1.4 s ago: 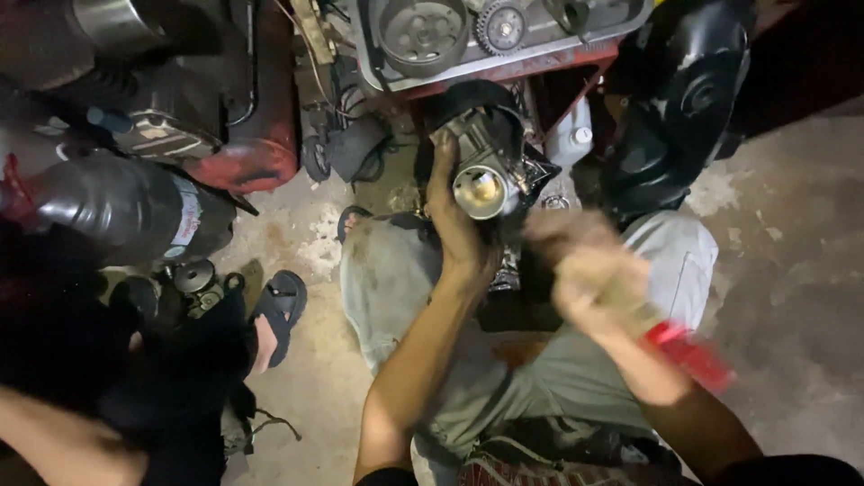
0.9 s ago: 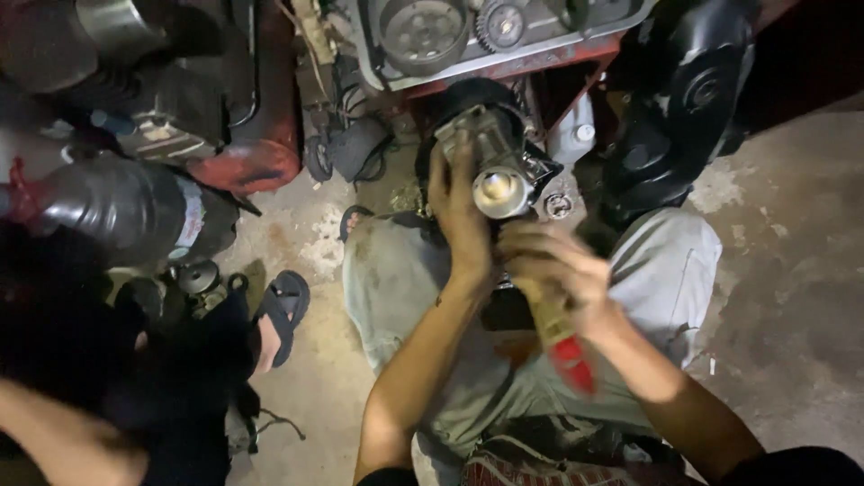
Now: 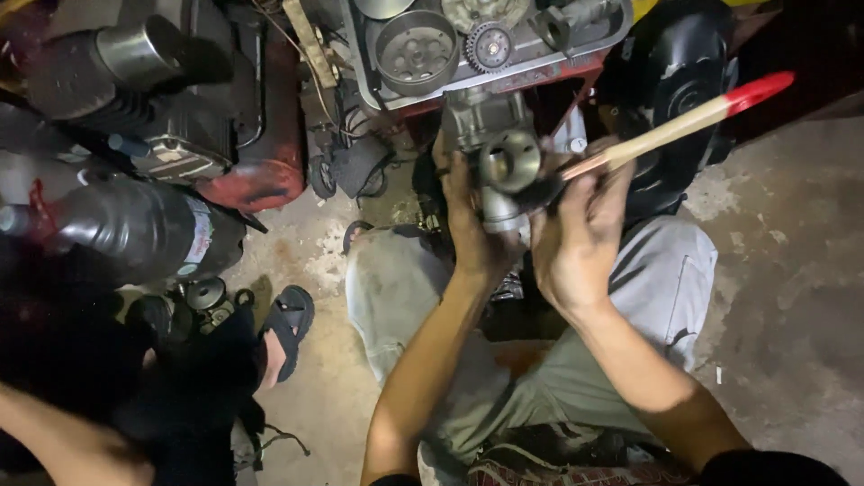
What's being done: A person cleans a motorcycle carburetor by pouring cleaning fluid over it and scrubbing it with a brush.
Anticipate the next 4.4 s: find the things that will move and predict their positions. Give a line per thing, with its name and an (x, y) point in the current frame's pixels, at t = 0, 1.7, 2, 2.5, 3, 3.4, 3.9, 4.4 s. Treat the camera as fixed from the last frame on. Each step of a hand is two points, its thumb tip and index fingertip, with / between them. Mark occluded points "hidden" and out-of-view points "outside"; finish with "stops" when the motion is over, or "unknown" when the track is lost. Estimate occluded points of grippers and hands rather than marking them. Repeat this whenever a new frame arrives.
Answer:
metal carburetor: (498, 153) (488, 164) (492, 166) (494, 167) (482, 171) (486, 163) (487, 168) (480, 164)
wooden paintbrush with red tip: (648, 140) (605, 291) (602, 281) (621, 275) (574, 306) (573, 271) (618, 261) (662, 269)
left hand: (474, 141)/(468, 120) (465, 160)/(443, 137) (450, 165)/(448, 137) (458, 164)/(455, 135) (448, 167)/(445, 133) (468, 163)/(450, 133) (457, 158)/(453, 131) (469, 161)/(439, 124)
right hand: (589, 177)/(601, 143) (540, 245)/(540, 240) (558, 263)/(524, 249) (547, 225)/(538, 255) (524, 276)/(509, 260) (528, 263)/(515, 257) (542, 251)/(527, 238) (562, 228)/(576, 237)

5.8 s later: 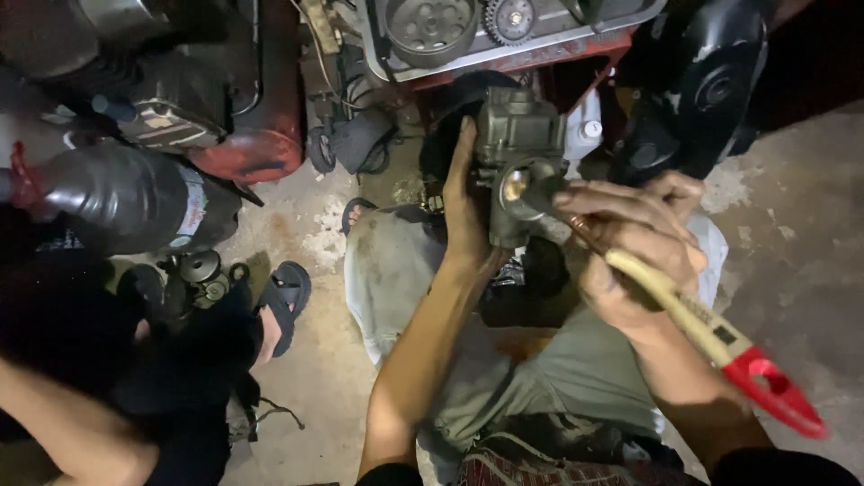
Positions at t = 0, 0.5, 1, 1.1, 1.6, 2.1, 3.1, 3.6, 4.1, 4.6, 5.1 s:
metal carburetor: (520, 162) (514, 160) (512, 160) (508, 163) (505, 165) (509, 164) (488, 168) (485, 169) (499, 165) (513, 177) (507, 173)
wooden paintbrush with red tip: (664, 292) (602, 272) (618, 273) (615, 266) (631, 273) (639, 261) (611, 295) (627, 299) (621, 318) (655, 295) (630, 307)
left hand: (468, 121)/(507, 124) (459, 126)/(500, 128) (451, 127)/(492, 121) (450, 129)/(488, 122) (458, 133)/(485, 123) (457, 135)/(486, 127) (469, 142)/(488, 151) (452, 144)/(482, 147) (428, 138)/(480, 136) (469, 138)/(499, 134) (442, 164)/(487, 143)
right hand: (573, 225)/(564, 251) (560, 254)/(542, 212) (580, 260)/(553, 211) (575, 243)/(549, 213) (570, 243)/(543, 218) (570, 219)/(556, 220) (555, 248)/(553, 252) (559, 275)/(544, 258) (556, 291)/(530, 280) (565, 267)/(552, 255) (562, 258)/(542, 243)

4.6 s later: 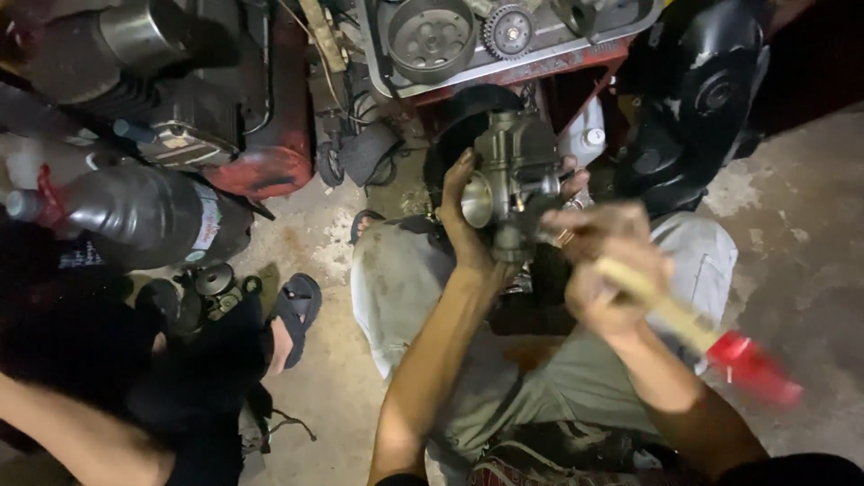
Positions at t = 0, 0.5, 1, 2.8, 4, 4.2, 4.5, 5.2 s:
metal carburetor: (513, 184) (507, 180) (484, 185) (505, 182) outside (624, 7) (539, 42) (505, 61)
wooden paintbrush with red tip: (655, 300) (629, 311) (621, 313) (665, 305) outside outside (685, 20) (645, 142)
left hand: (469, 147)/(498, 142) (443, 172)/(487, 151) (423, 178)/(485, 127) (460, 167)/(484, 158) outside outside outside (473, 44)/(480, 28)
right hand: (565, 272)/(551, 261) (561, 263)/(542, 248) (569, 275)/(543, 260) (595, 262)/(610, 249) (769, 95)/(863, 19) (684, 31)/(733, 3) (607, 54)/(604, 60) (587, 103)/(561, 108)

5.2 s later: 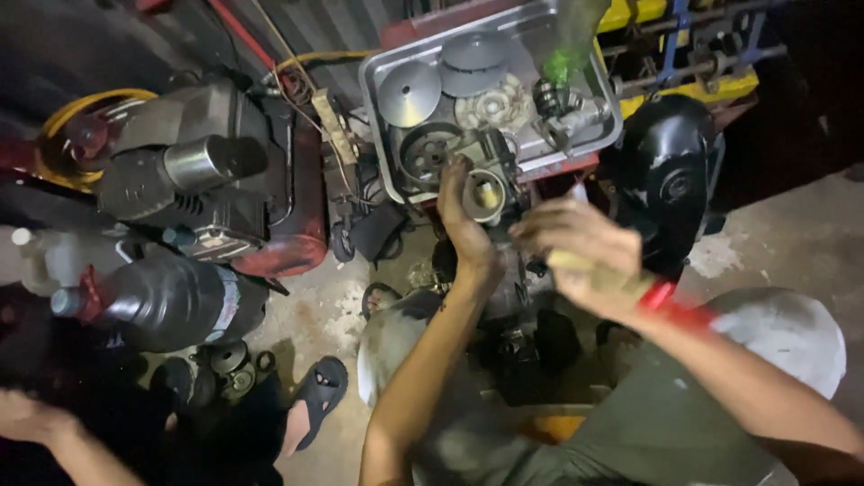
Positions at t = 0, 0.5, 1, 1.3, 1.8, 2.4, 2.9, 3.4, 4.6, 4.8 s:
metal carburetor: (489, 182) (501, 195) (511, 191) (500, 190) (492, 146) (476, 112) (493, 139) (493, 172) (515, 183) (517, 184)
wooden paintbrush with red tip: (601, 275) (633, 272) (614, 257) (649, 123) (530, 106) (448, 73) (471, 82) (458, 126) (475, 147) (475, 147)
plastic bottle of green fluid with red cap: (574, 34) (574, 34) (574, 34) (574, 34) (574, 34) (552, 22) (608, 57) (605, 108) (634, 146) (633, 144)
left hand: (462, 171)/(467, 155) (468, 172)/(497, 166) (478, 167)/(486, 157) (473, 170)/(479, 160) (458, 117)/(475, 109) (443, 81)/(467, 74) (460, 98)/(481, 97) (465, 150)/(483, 128) (486, 156)/(513, 144) (487, 157)/(516, 148)
right hand: (553, 243)/(533, 241) (558, 246)/(545, 250) (568, 245)/(554, 230) (605, 207)/(592, 210) (599, 63)/(572, 106) (580, 10)/outside outside/(615, 45) (641, 77)/(606, 81) (649, 134)/(673, 74) (641, 139)/(663, 86)

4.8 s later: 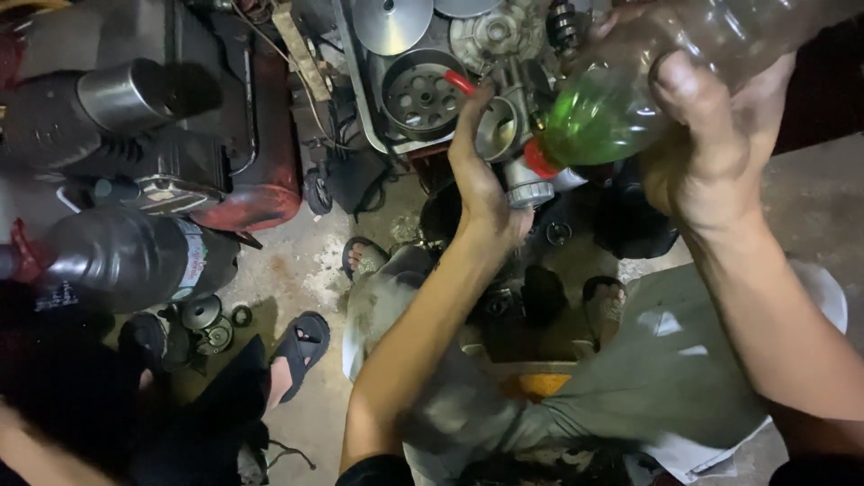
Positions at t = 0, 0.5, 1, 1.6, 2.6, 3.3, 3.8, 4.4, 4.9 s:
metal carburetor: (514, 131) (519, 131) (513, 131) (525, 137) (514, 128) (501, 129) (462, 131) (496, 147) (489, 139)
wooden paintbrush with red tip: (466, 85) (465, 82) (463, 83) (498, 60) (490, 48) (467, 49) (422, 62) (467, 64) (446, 67)
plastic bottle of green fluid with red cap: (664, 78) (676, 81) (684, 89) (718, 60) (692, 92) (666, 55) (630, 59) (569, 247) (550, 242)
left hand: (480, 98)/(514, 86) (487, 99)/(513, 77) (477, 100)/(501, 77) (489, 101)/(517, 83) (467, 102)/(495, 80) (456, 104)/(484, 76) (413, 106)/(454, 70) (456, 118)/(472, 80) (452, 105)/(502, 85)
right hand: (675, 71)/outside (675, 81)/outside (684, 82)/outside (757, 40)/outside (714, 86)/(689, 8) (698, 20)/(644, 13) (661, 33)/(612, 52) (587, 225)/(568, 242) (561, 227)/(546, 231)

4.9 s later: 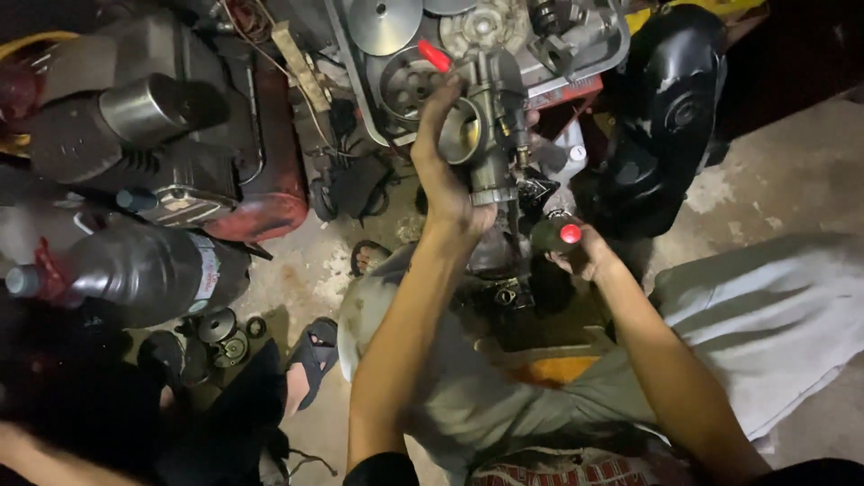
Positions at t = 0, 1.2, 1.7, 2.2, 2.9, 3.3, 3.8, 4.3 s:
metal carburetor: (486, 126) (484, 116) (492, 120) (488, 126) (487, 127) (487, 129) (486, 123) (498, 110)
wooden paintbrush with red tip: (440, 61) (443, 49) (461, 40) (584, 42) (663, 188) (650, 219) (681, 161) (617, 263)
left hand: (449, 95)/(494, 74) (450, 72)/(489, 69) (455, 70)/(505, 78) (451, 105)/(477, 80) (433, 116)/(454, 84) (403, 129)/(412, 90) (453, 105)/(468, 81) (461, 98)/(451, 64)
right hand: (567, 221)/(552, 227) (577, 224)/(568, 232) (574, 156)/(561, 126) (592, 119)/(578, 90) (541, 173)/(537, 174) (541, 177)/(539, 176) (571, 159)/(584, 123) (542, 189)/(550, 173)

